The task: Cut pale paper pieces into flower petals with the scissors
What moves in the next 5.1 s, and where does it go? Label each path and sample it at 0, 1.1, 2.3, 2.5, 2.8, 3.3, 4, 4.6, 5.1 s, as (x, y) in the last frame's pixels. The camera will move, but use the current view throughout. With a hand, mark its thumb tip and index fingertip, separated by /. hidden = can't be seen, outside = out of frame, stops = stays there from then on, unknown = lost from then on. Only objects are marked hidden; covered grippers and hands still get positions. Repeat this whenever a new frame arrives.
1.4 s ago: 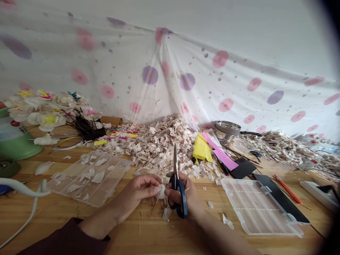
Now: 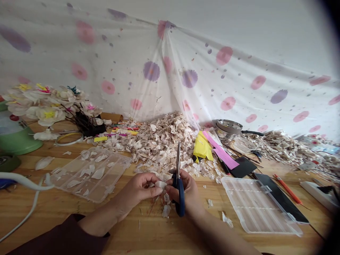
blue-handled scissors: (179, 181) (179, 181) (178, 184) (175, 184) (171, 192) (170, 187) (167, 189) stops
pale paper petal piece: (161, 184) (160, 185) (160, 186) (158, 179) (149, 167) (144, 167) stops
left hand: (164, 188)/(161, 188) (161, 184)/(159, 180) (161, 190)/(162, 171) (157, 180)/(158, 163) (148, 169)/(148, 150) (145, 168)/(146, 147) (145, 173)/(149, 150) stops
right hand: (164, 187)/(170, 174) (163, 189)/(172, 173) (163, 190)/(170, 175) (161, 193)/(167, 183) (161, 204)/(170, 198) (163, 205)/(163, 187) (159, 207)/(160, 192) (161, 205)/(165, 200) (160, 203)/(164, 200)

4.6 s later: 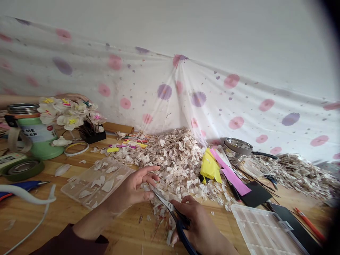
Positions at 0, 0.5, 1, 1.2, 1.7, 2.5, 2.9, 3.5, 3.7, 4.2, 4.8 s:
blue-handled scissors: (174, 213) (174, 213) (174, 214) (174, 214) (176, 212) (182, 212) (190, 209) (189, 208) (190, 208) (189, 206) (190, 203)
pale paper petal piece: (153, 188) (152, 188) (152, 188) (152, 188) (154, 189) (173, 210) (174, 204) (172, 212) stops
left hand: (154, 193)/(158, 168) (154, 193)/(158, 168) (154, 194)/(158, 169) (153, 195)/(159, 169) (154, 191)/(158, 168) (171, 205)/(172, 193) (171, 210)/(171, 194) (173, 215)/(173, 196) (173, 218)/(173, 196) (171, 216)/(172, 196) (169, 214)/(171, 194)
right hand: (167, 230)/(172, 224) (166, 229)/(170, 225) (168, 229)/(172, 226) (168, 231)/(171, 227) (169, 222)/(177, 223) (166, 225)/(174, 202) (174, 214)/(179, 198) (173, 217)/(179, 199) (175, 215)/(180, 198) (175, 212)/(180, 198) (176, 208)/(180, 195)

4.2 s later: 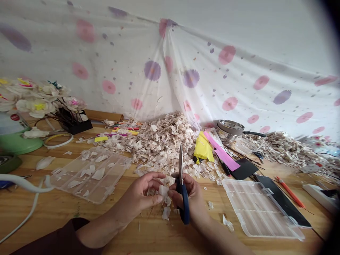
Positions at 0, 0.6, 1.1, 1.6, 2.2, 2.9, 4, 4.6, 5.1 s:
blue-handled scissors: (182, 185) (183, 182) (181, 185) (182, 183) (197, 165) (192, 168) (183, 176) (189, 171) (192, 171)
clear plastic tray with cut petals: (90, 174) (90, 174) (90, 174) (90, 174) (90, 174) (90, 174) (90, 174) (87, 173) (84, 184)
pale paper petal piece: (164, 191) (164, 191) (163, 190) (159, 184) hidden hidden hidden hidden hidden
left hand: (164, 195)/(165, 177) (162, 194)/(164, 176) (162, 192)/(163, 176) (158, 184)/(158, 171) (103, 149)/(108, 143) (157, 179)/(164, 180) (158, 181)/(164, 184) (120, 172)/(133, 162) (92, 207)/(116, 188)
right hand: (167, 191)/(173, 178) (169, 187)/(174, 176) (165, 193)/(172, 177) (167, 189)/(173, 177) (186, 164)/(191, 162) (183, 168)/(186, 167) (173, 179)/(178, 172) (179, 176)/(185, 170) (182, 175)/(187, 170)

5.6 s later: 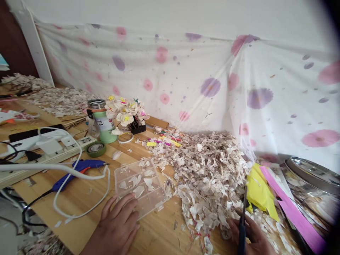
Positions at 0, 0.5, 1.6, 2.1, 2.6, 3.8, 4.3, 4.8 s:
clear plastic tray with cut petals: (139, 189) (138, 206) (140, 200) stops
small white paper petal: hidden hidden (149, 143) (144, 170) (143, 173) hidden hidden hidden
left hand: (138, 220)/(140, 220) (143, 204)/(145, 202) (149, 143)/(149, 142) (141, 169)/(145, 169) (136, 176)/(141, 176) unknown

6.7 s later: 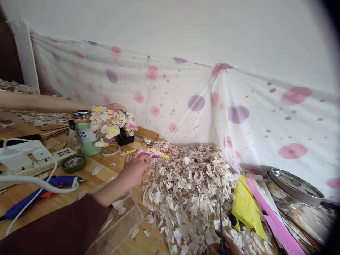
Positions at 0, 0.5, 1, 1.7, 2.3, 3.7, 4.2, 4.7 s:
left hand: (147, 175)/(150, 173) (154, 161)/(154, 156) (154, 168)/(151, 168) outside outside outside outside outside

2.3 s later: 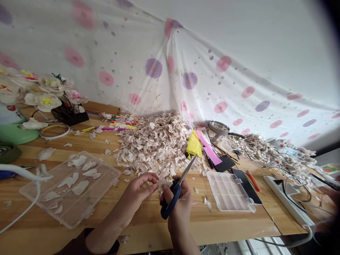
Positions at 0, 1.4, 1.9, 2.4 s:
blue-handled scissors: (177, 188) (172, 189) (168, 201) (165, 210)
thin pale paper scrap: (162, 185) (155, 179) stops
right hand: (165, 183)/(172, 179) (160, 192)/(166, 183) unknown

